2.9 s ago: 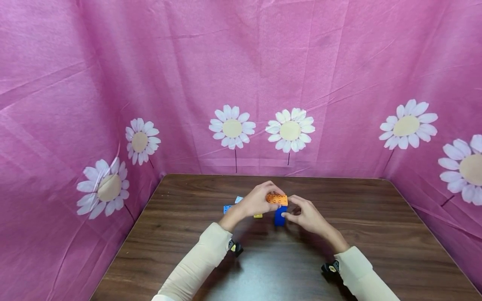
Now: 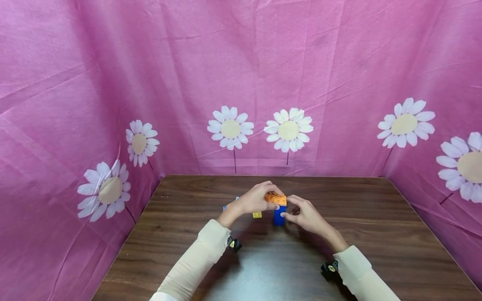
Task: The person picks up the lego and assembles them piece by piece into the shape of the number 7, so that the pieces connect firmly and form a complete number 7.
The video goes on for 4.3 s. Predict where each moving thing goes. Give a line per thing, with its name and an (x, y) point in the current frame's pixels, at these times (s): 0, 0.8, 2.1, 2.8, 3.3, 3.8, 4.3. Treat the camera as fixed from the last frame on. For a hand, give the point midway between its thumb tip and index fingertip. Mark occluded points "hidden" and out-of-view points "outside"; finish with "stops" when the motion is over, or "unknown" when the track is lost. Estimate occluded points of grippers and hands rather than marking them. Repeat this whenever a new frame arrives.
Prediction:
long medium-blue lego brick: (224, 208) (224, 208) (230, 210) (232, 210) (232, 211) (234, 205) (236, 199)
left hand: (286, 204) (254, 198) (236, 213) (236, 213) (236, 213) (238, 206) (240, 201)
right hand: (285, 210) (286, 210) (294, 207) (294, 208) (296, 208) (300, 223) (277, 229)

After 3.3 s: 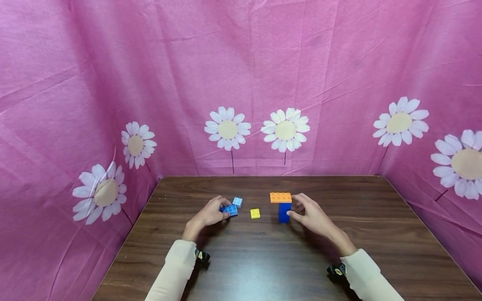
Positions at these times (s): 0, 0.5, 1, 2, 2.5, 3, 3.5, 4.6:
long medium-blue lego brick: (230, 211) (231, 205) (234, 199) (244, 196) (247, 193) (246, 193) (247, 192) (250, 189)
small yellow lego plate: (255, 213) (255, 213) (255, 213) (254, 212) (254, 220) (253, 220) (249, 214) (253, 198)
left hand: (234, 213) (236, 206) (238, 201) (248, 194) (248, 194) (247, 192) (248, 191) (256, 193)
right hand: (293, 207) (297, 223) (275, 229) (256, 219) (258, 225) (257, 224) (254, 216) (259, 197)

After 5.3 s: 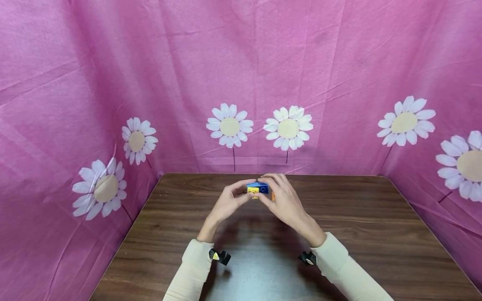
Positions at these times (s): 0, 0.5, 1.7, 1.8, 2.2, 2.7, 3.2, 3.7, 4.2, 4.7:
long medium-blue lego brick: (258, 187) (261, 188) (262, 190) (262, 189) (263, 187) (262, 189) (258, 188) (258, 188) (265, 190) (273, 191)
left hand: (259, 189) (260, 189) (262, 191) (262, 191) (263, 190) (267, 186) (268, 188) (269, 188) (277, 192) (285, 193)
right hand: (262, 189) (263, 191) (264, 192) (264, 193) (266, 192) (268, 192) (271, 190) (285, 193) (291, 200) (292, 201)

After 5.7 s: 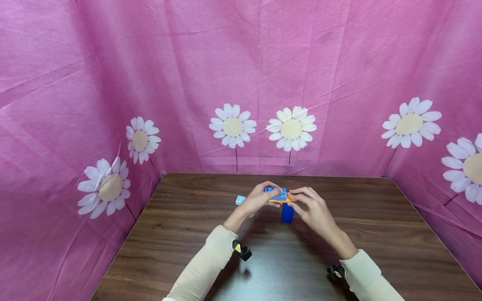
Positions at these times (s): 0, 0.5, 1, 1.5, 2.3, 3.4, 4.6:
left hand: (288, 191) (290, 193) (290, 194) (290, 194) (290, 193) (277, 186) (243, 194)

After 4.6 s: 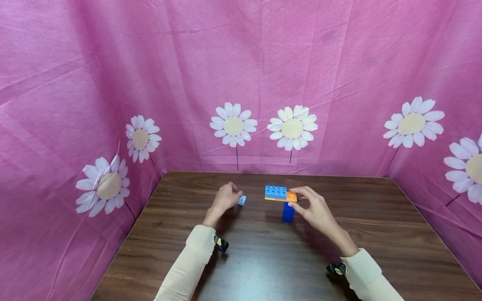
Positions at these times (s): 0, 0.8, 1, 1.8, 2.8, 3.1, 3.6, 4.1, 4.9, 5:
small pale blue lego brick: (242, 200) (242, 198) (242, 197) (243, 186) (261, 178) (268, 179) (278, 183) (281, 183) (290, 189) (289, 189)
left hand: (244, 193) (247, 202) (247, 204) (251, 189) (270, 181) (277, 182) (288, 186) (291, 185) (299, 192) (299, 192)

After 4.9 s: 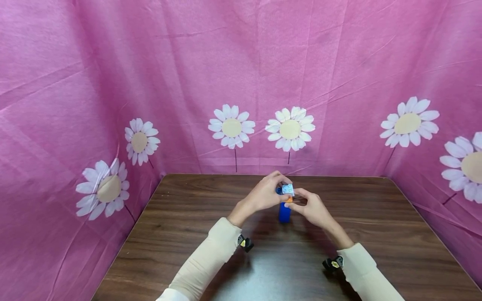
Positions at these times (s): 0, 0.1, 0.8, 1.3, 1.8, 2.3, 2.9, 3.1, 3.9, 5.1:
left hand: (297, 192) (297, 192) (295, 195) (296, 196) (296, 197) (295, 196) (295, 196) (296, 196) (295, 196) (282, 191)

